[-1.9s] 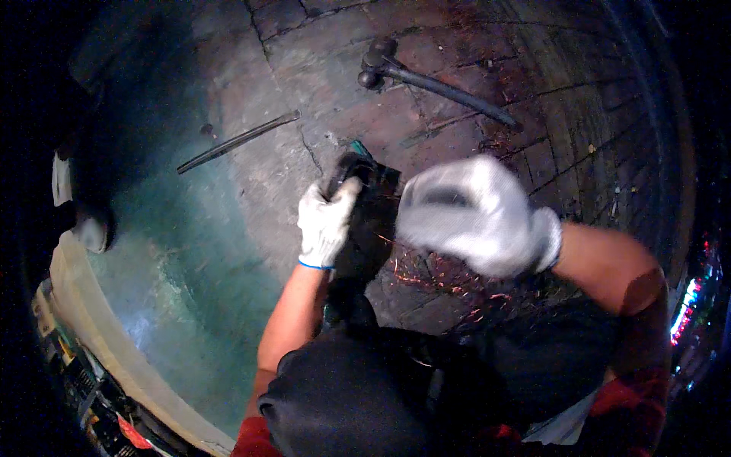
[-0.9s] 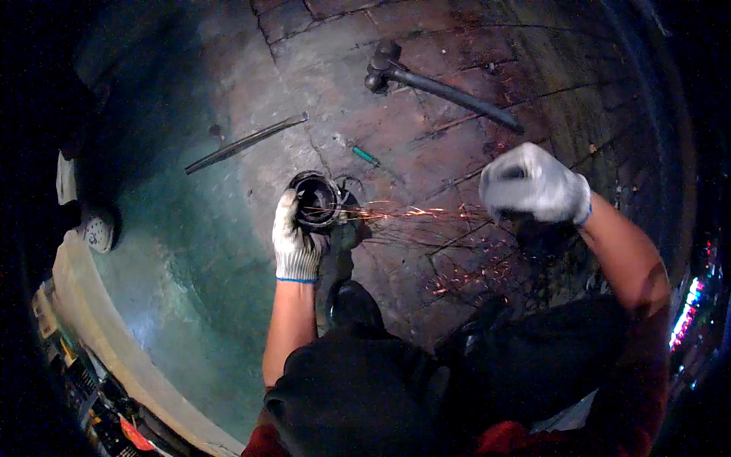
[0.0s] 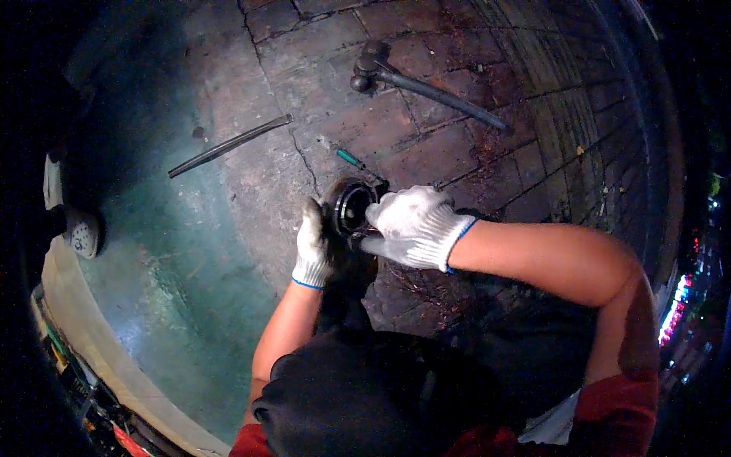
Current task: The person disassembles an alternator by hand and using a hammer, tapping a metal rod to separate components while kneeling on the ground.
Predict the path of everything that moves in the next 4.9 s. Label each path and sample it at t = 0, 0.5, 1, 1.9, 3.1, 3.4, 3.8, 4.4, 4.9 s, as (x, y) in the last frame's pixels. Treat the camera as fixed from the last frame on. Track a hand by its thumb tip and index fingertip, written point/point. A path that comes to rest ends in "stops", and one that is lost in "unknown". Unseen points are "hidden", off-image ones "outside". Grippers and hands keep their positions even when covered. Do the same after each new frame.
black ring-shaped coil housing: (353, 208) (348, 220) (363, 228) (359, 232) (354, 249) (357, 237) (359, 257) (332, 240) (290, 195)
tangled copper wire: (428, 286) (419, 277) (452, 297) (444, 258) (497, 273) (516, 277) (450, 278) (452, 239) (439, 205)
left hand: (304, 198)/(345, 186) (340, 220)/(364, 184) (366, 253)/(358, 221) (339, 246)/(355, 223) (329, 270)/(360, 240) (341, 264)/(364, 235) (373, 281)/(357, 253) (327, 247)/(333, 241) (278, 194)/(291, 197)
right hand: (371, 243)/(388, 223) (380, 242)/(379, 233) (406, 252)/(408, 254) (458, 203)/(460, 212) (447, 177)/(439, 189) (432, 217)/(412, 228) (451, 278)/(455, 262) (503, 160)/(505, 177) (522, 97)/(528, 98)

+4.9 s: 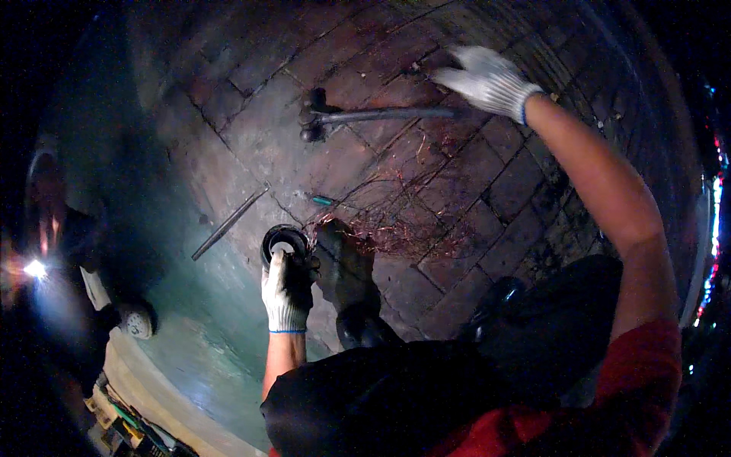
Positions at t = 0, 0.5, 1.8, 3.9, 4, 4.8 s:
black ring-shaped coil housing: (286, 248) (275, 125) (270, 95) (169, 199) (179, 196) (194, 181)
tangled copper wire: (405, 217) (415, 208) (448, 218) (332, 189) (334, 199) (350, 200)
left hand: (274, 251)/(288, 248) (283, 126)/(272, 133) (286, 72)/(263, 77) (158, 172)/(161, 173) (166, 169)/(166, 167) (150, 157)/(187, 164)
right hand: (442, 84)/(456, 80) (303, 178)/(312, 152) (385, 142)/(371, 135) (512, 86)/(523, 93) (520, 86)/(531, 93) (534, 100)/(532, 101)

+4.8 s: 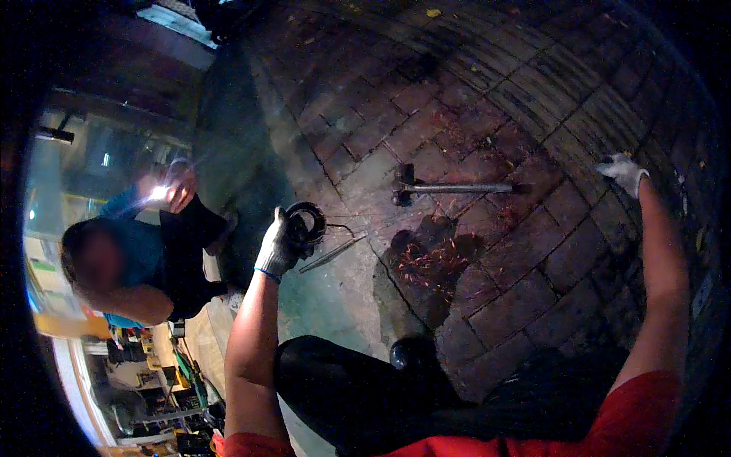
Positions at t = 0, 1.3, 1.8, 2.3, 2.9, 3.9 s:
black ring-shaped coil housing: (303, 225) (339, 192) (328, 197) (361, 190) (330, 182) (336, 189)
tangled copper wire: (432, 257) (445, 287) (445, 287) (490, 307) (455, 272) (435, 284)
left hand: (273, 204)/(299, 213) (300, 170)/(347, 177) (296, 173)/(346, 177) (353, 174)/(367, 179) (339, 169)/(336, 178) (349, 186)/(333, 182)
right hand: (597, 161)/(600, 161) (369, 185)/(379, 177) (371, 207)/(361, 207) (351, 107)/(342, 129) (405, 213)/(407, 209) (397, 244)/(404, 241)

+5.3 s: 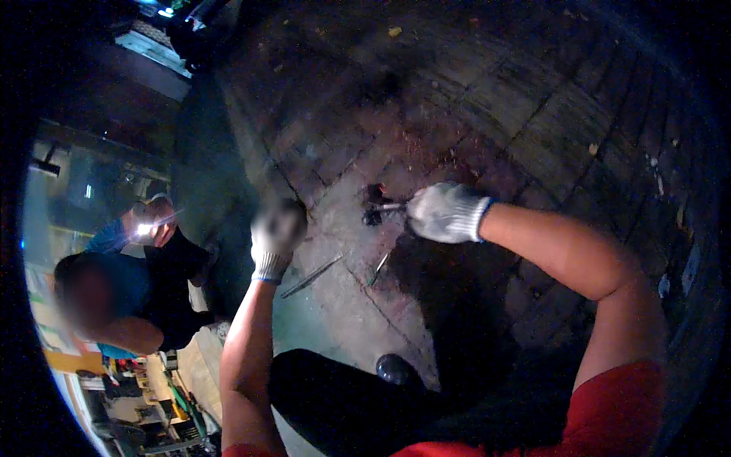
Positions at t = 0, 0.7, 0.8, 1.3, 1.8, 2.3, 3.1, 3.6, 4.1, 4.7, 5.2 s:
black ring-shaped coil housing: (284, 221) (288, 223) (290, 221) (325, 206) (304, 217) (284, 231) (252, 261) (262, 255) (293, 235) (308, 237) (293, 240)
tangled copper wire: (391, 291) (393, 278) (395, 281) (437, 273) (405, 279) (377, 269) (452, 238) (446, 286) (406, 288) (353, 282) (337, 271)
left hand: (293, 222)/(289, 211) (291, 218)/(279, 218) (294, 218)/(281, 218) (340, 211)/(315, 206) (315, 219)/(296, 217) (271, 217)/(270, 218) (234, 241)/(251, 251) (240, 239)/(261, 246) (258, 220)/(288, 219) (288, 221)/(304, 232) (262, 225)/(293, 226)
right hand: (420, 223)/(427, 219) (427, 185)/(440, 168) (430, 186)/(441, 169) (462, 155)/(466, 155) (412, 192)/(421, 192) (405, 217)/(420, 214) (628, 152)/(635, 152) (649, 190)/(656, 187) (474, 111)/(490, 98) (398, 274)/(399, 270) (397, 262)/(400, 259)

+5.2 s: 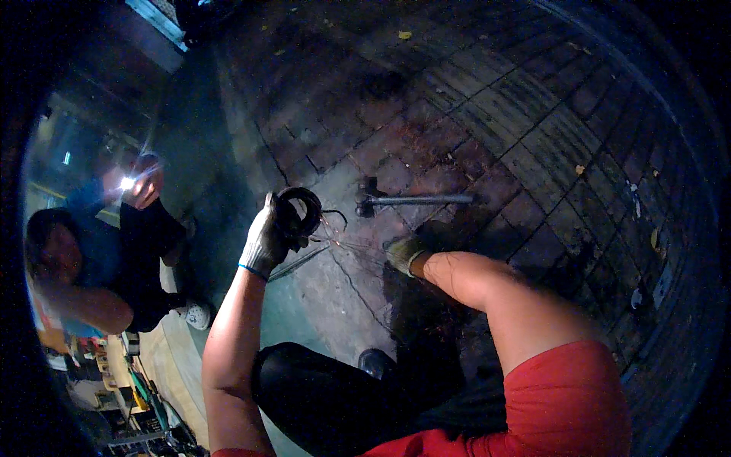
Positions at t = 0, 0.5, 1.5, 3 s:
black ring-shaped coil housing: (297, 213) (299, 209) (332, 201) (351, 204)
tangled copper wire: (348, 247) (360, 253) (386, 286) (402, 298)
small green-handled screwdriver: (388, 248) (394, 207) (389, 160) (347, 147)
left hand: (267, 192)/(297, 198) (259, 191)/(299, 191) (304, 174)/(330, 187) (357, 212)/(352, 195)
right hand: (390, 252)/(392, 250) (390, 208)/(378, 203) (355, 165)/(357, 155) (346, 154)/(340, 168)

